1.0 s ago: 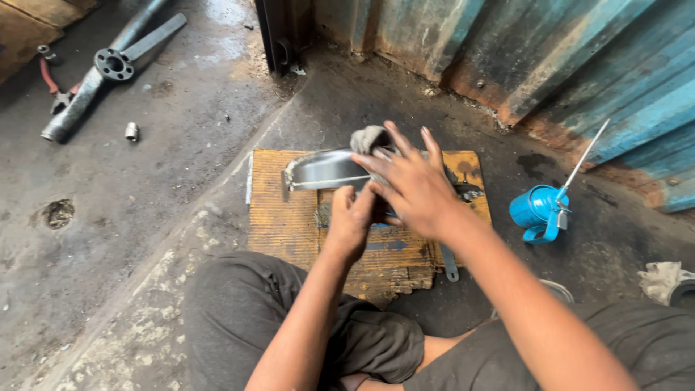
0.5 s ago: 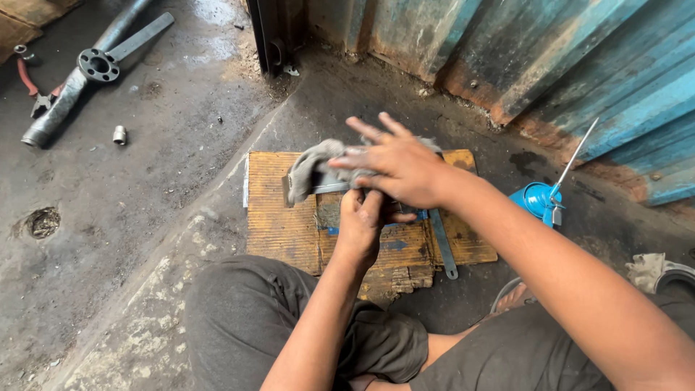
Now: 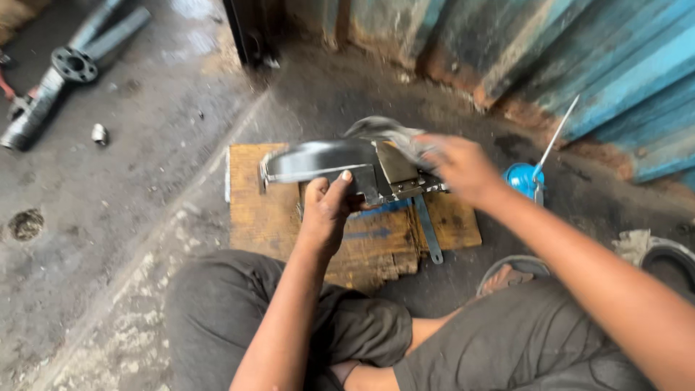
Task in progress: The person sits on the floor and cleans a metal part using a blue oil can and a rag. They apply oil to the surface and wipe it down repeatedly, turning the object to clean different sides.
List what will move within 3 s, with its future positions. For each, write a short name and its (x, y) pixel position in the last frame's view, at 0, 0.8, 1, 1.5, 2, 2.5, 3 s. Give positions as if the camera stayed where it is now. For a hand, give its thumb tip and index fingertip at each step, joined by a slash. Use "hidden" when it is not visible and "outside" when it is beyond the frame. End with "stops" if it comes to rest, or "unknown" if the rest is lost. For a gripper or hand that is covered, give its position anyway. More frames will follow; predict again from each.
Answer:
black curved metal engine cover: (345, 169) (357, 164) (352, 162) (355, 158) (349, 165) (354, 155) (353, 143)
gray cloth rag: (396, 136) (428, 173) (412, 166) (407, 186) (556, 169) (436, 182) (434, 181)
left hand: (345, 172)/(353, 179) (350, 172)/(358, 178) (356, 171)/(364, 179) (350, 171)/(359, 177) (329, 167)/(335, 171) (332, 183)/(341, 183) (352, 200)/(356, 199)
right hand: (424, 153)/(412, 136) (427, 192)/(439, 169) (397, 219)/(398, 200) (409, 223)/(404, 190) (583, 129)/(594, 127) (423, 191)/(435, 178) (425, 210)/(426, 200)

